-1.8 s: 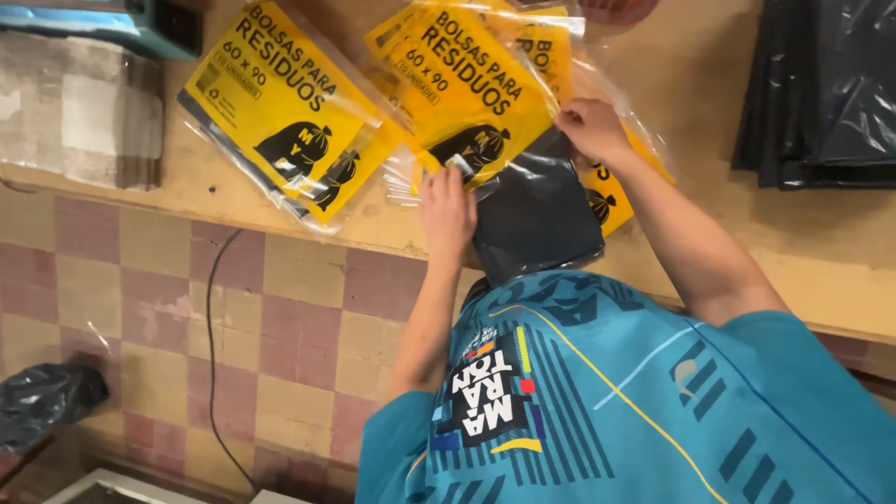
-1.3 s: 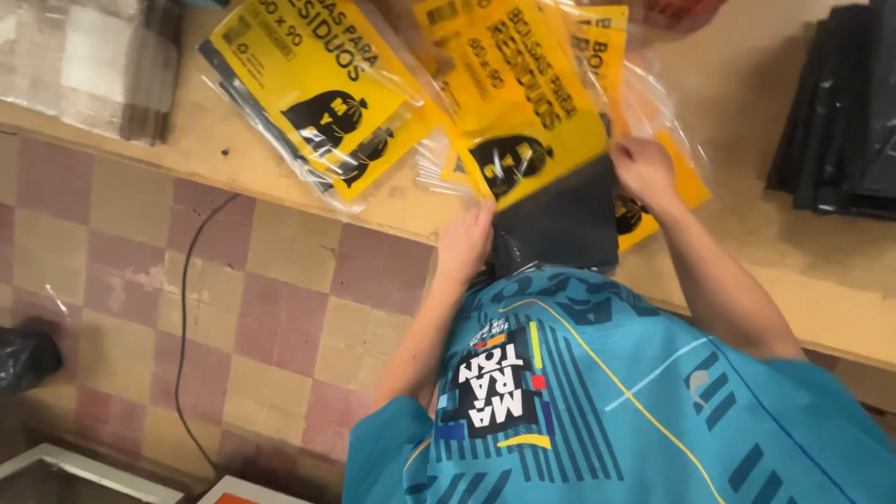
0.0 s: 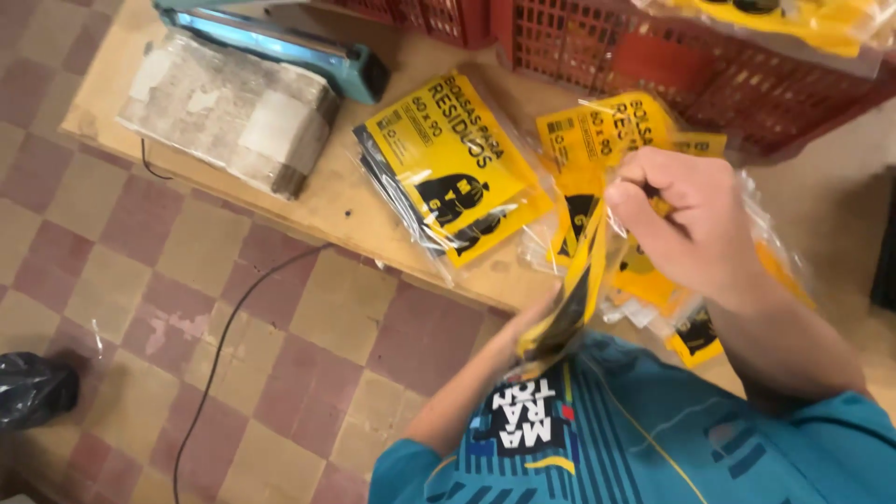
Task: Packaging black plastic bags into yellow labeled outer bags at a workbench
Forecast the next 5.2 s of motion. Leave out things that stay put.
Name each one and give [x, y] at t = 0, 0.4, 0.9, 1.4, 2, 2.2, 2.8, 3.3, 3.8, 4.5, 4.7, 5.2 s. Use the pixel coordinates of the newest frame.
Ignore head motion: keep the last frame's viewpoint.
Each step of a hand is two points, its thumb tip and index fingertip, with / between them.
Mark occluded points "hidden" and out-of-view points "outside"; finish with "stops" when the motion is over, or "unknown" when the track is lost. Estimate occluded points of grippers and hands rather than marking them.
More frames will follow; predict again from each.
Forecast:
yellow labeled outer bag: [568, 294] [559, 146] [447, 151] [437, 144] stops
folded black plastic bags: outside outside outside outside outside [880, 277] [891, 269] outside [771, 294] [701, 299] [733, 288] [766, 304]
yellow labeled outer bag: hidden hidden [609, 192] [609, 192] [609, 192] [609, 192] [609, 192] [609, 192] [615, 173] [628, 178] stops
left hand: [559, 280]/[582, 294] [461, 166]/[459, 173] [403, 158]/[379, 149] [677, 268]/[668, 233] [734, 305]/[740, 263] [726, 262]/[713, 227] [746, 240]/[723, 223] [848, 265]/[834, 254] [636, 236]/[628, 233] [674, 238]/[663, 222] [646, 229]/[644, 219] [677, 231]/[656, 226]
right hand: [616, 178]/[621, 216] [695, 132]/[695, 164] [757, 255]/[764, 257] outside [798, 343]/[819, 312] [822, 325]/[876, 296] [798, 332]/[794, 312] [876, 290]/[871, 258] [796, 305]/[800, 309] [713, 299]/[714, 303] [759, 300]/[756, 308] [794, 321]/[794, 325]

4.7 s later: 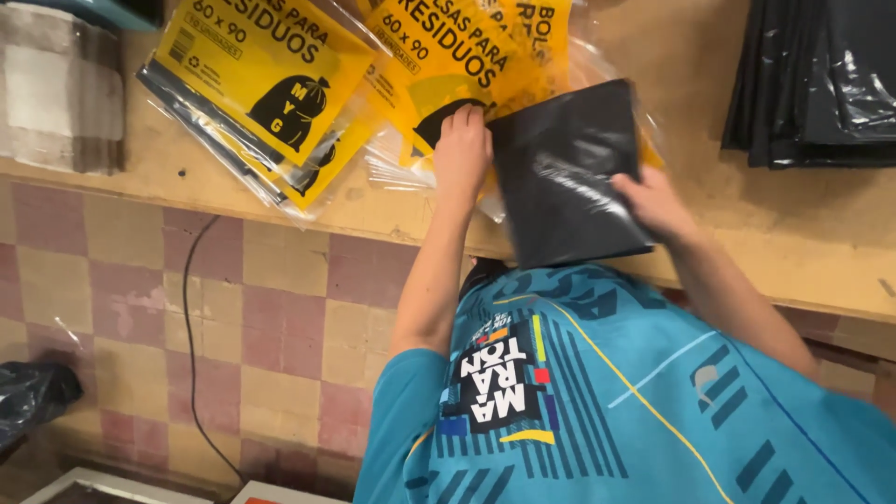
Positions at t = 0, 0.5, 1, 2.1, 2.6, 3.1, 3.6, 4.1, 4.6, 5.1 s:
folded black plastic bags: [571, 175] [601, 186] [593, 186] [518, 205] [505, 235] hidden hidden hidden hidden hidden
yellow labeled outer bag: [448, 63] [456, 65] [451, 72] [460, 80] [493, 173] [366, 227] [144, 40] [222, 75] [173, 157] outside
stack of filled yellow packages: [259, 109] [259, 109] [259, 109] [259, 109] [259, 109] [259, 109] [259, 109] [271, 106] [245, 174] outside
left hand: [481, 129]/[478, 116] [515, 122]/[492, 122] [495, 131]/[495, 131] [436, 183]/[420, 161] [465, 280]/[465, 259] [382, 220]/[424, 234] [253, 118]/[275, 106] [217, 121]/[183, 141] [203, 177]/[216, 184] outside
right hand: [610, 177]/[611, 184] [639, 192]/[640, 196] [633, 195]/[628, 191] [555, 113]/[558, 112] [575, 239]/[578, 244] [310, 151]/[336, 181] outside/[218, 3] [258, 16]/outside [195, 140]/[215, 141] outside

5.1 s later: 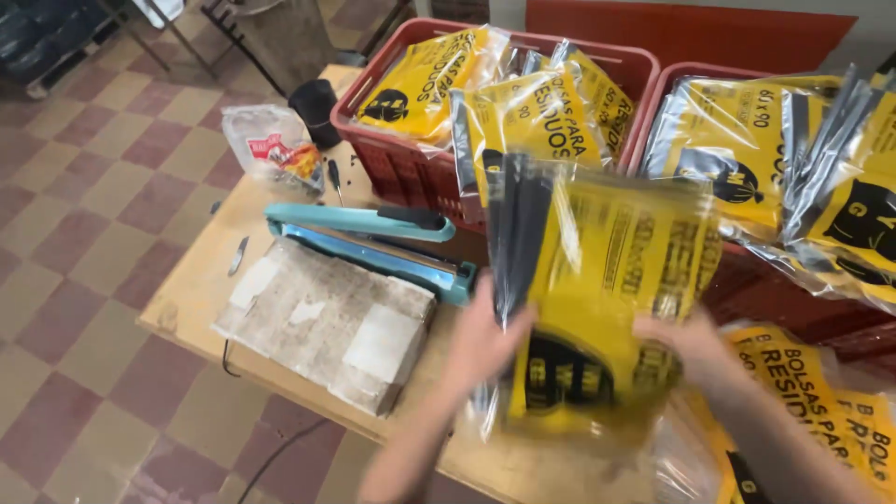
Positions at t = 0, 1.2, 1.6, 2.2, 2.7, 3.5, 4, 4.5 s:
yellow labeled outer bag: [602, 287] [554, 100] [522, 93] [565, 103] hidden hidden hidden hidden
stack of filled yellow packages: [599, 297] [549, 113] [519, 103] [561, 107] hidden hidden hidden hidden
left hand: [535, 313]/[512, 271] [491, 117]/[475, 107] [489, 131]/[478, 102] [619, 313]/[621, 288] outside/[828, 500] outside/[889, 485] outside outside
right hand: [628, 327]/[637, 314] [551, 128]/[575, 104] [539, 121]/[564, 115] [703, 422]/[705, 408] outside outside outside outside

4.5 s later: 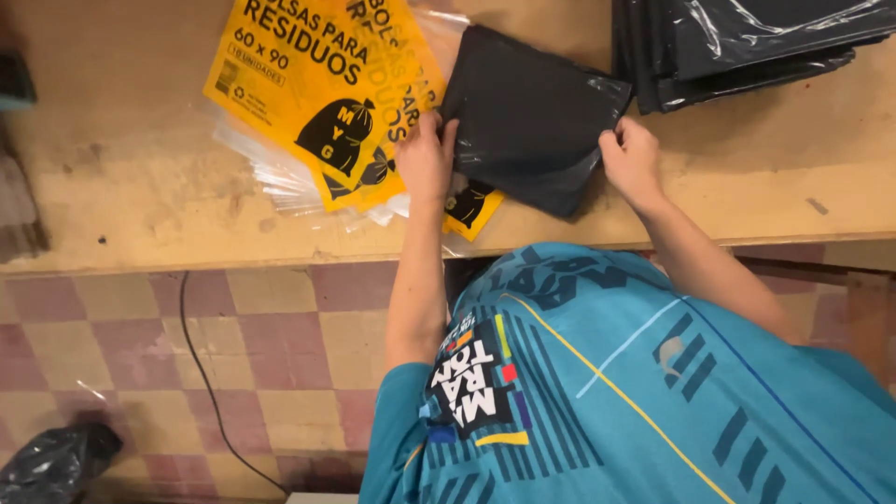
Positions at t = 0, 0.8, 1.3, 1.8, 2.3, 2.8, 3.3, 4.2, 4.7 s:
folded black plastic bags: [535, 119] [513, 122] [507, 154] [508, 155] [473, 162] [471, 182] [461, 176] [426, 213] [424, 205]
yellow labeled outer bag: [301, 81] [301, 81] [301, 81] [314, 112] [325, 106] [333, 103] [325, 99] [353, 96] [346, 99]
left hand: [458, 125]/[437, 128] [487, 96]/[452, 66] [503, 79]/[460, 59] [390, 137]/[383, 125] [373, 133]/[372, 136] [364, 134]/[373, 138] [369, 141]/[357, 124] [385, 151]/[376, 132] [353, 191]/[349, 177]
right hand: [608, 134]/[608, 142] [527, 216]/[525, 151] [543, 125]/[544, 81] [570, 112]/[559, 106] [535, 139]/[530, 133] [530, 150]/[523, 141] [519, 154]/[508, 146] [453, 187]/[446, 175] [424, 94]/[438, 87]

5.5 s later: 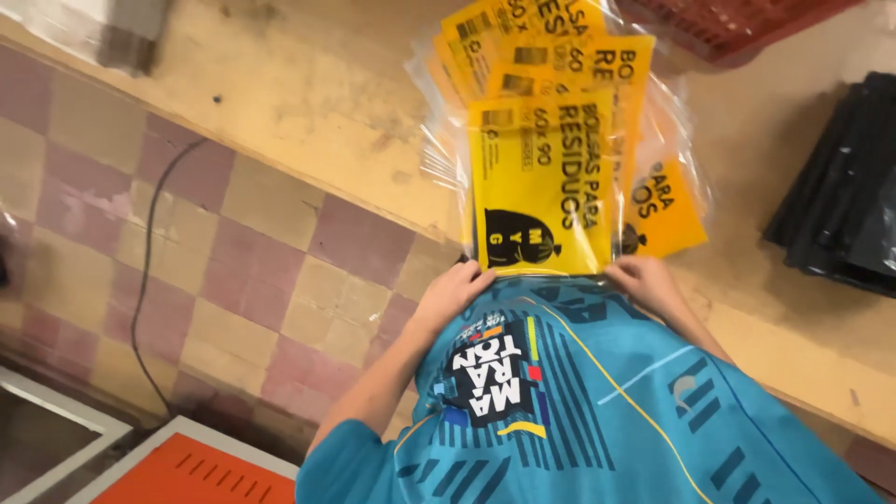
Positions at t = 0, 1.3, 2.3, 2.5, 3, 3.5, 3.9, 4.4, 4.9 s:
yellow labeled outer bag: [543, 185] [320, 87] stops
folded black plastic bags: hidden outside [636, 219] [629, 214] [655, 214] [766, 286] [748, 248] [685, 256] [680, 262]
yellow labeled outer bag: hidden [661, 198] [661, 198] [661, 198] [661, 198] [661, 198] [575, 156] [556, 132] [578, 130]
left hand: [496, 275]/[489, 278] [477, 179]/[470, 157] [565, 203]/[530, 187] [571, 198]/[544, 192] [580, 160]/[568, 155] [763, 287]/[749, 263] [545, 228]/[554, 183] [558, 214]/[561, 200] [593, 176]/[591, 183]
right hand: [600, 269]/[604, 278] [883, 248]/[893, 223] [669, 278]/[674, 258] [668, 263]/[691, 241] [693, 267]/[706, 245] [770, 254]/[803, 210] [798, 257]/[797, 255] [736, 262]/[734, 254] [731, 269]/[731, 263]

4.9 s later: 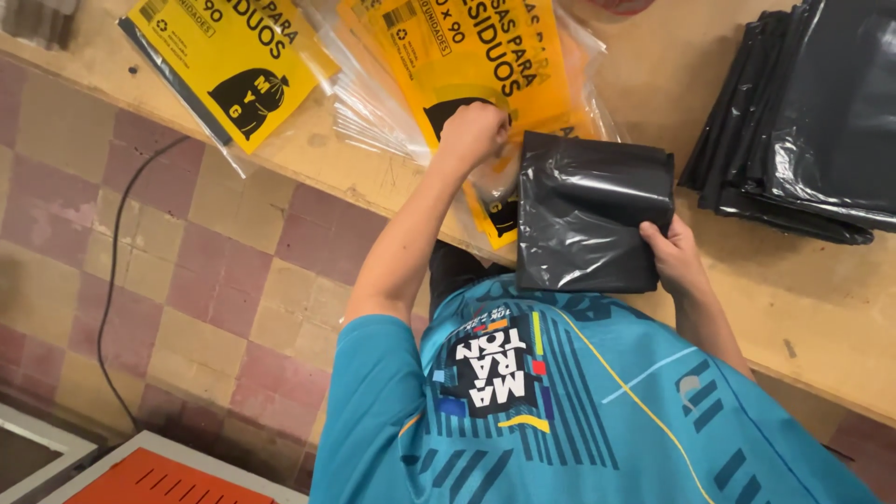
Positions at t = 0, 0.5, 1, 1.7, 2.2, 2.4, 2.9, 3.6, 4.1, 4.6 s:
folded black plastic bags: [594, 213] [601, 200] [597, 197] [527, 199] [521, 201] [522, 228] hidden hidden hidden hidden
yellow labeled outer bag: [465, 73] [460, 68] [458, 70] [487, 69] [495, 75] [509, 138] [475, 150] [402, 136] [257, 50] [251, 31]
yellow labeled outer bag: hidden hidden hidden hidden hidden [539, 75] [574, 118] [434, 22] [396, 21] [417, 43]
left hand: [499, 129]/[499, 136] [507, 124]/[502, 123] [522, 118]/[506, 117] [525, 125]/[526, 114] [444, 169]/[444, 152] [454, 233]/[461, 222] [507, 246]/[480, 190] [396, 157]/[398, 160] [242, 88]/[243, 97] [326, 113]/[317, 91]
right hand: [644, 219]/[645, 213] [654, 213]/[650, 208] [645, 208]/[640, 203] [564, 155]/[560, 148] [565, 136]/[572, 134] [584, 213]/[593, 219] [526, 187]/[529, 220] [322, 132]/[344, 184] [463, 90]/[458, 108] [672, 139]/[687, 139]

